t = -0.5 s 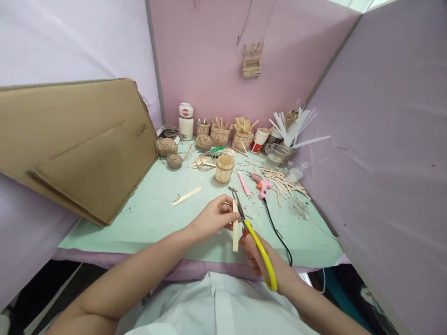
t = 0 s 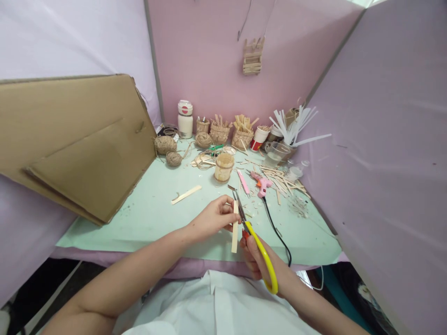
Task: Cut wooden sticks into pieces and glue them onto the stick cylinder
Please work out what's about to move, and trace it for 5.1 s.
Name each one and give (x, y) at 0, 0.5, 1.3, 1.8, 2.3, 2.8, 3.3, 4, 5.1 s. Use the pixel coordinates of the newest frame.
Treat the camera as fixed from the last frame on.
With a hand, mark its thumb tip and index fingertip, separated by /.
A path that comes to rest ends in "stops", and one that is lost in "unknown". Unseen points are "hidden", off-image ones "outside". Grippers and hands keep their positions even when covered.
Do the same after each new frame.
yellow-handled scissors: (256, 240) (256, 241) (255, 243) (256, 243) (261, 251) (263, 256) (263, 254) (266, 260) (263, 237)
flat wooden craft stick: (235, 227) (235, 228) (233, 227) (234, 229) (227, 234) (221, 238) (221, 238) (213, 234) (215, 211)
left hand: (244, 216)/(238, 210) (244, 216)/(238, 211) (243, 217)/(237, 212) (244, 218)/(238, 213) (241, 225)/(237, 220) (234, 230)/(236, 225) (235, 230)/(239, 230) (230, 231)/(233, 236) (232, 206)/(234, 212)
right hand: (247, 235)/(245, 251) (246, 236)/(244, 252) (246, 239)/(248, 253) (246, 241)/(248, 255) (253, 250)/(253, 265) (257, 259)/(259, 273) (255, 256)/(258, 270) (261, 264)/(264, 278) (256, 236)/(254, 250)

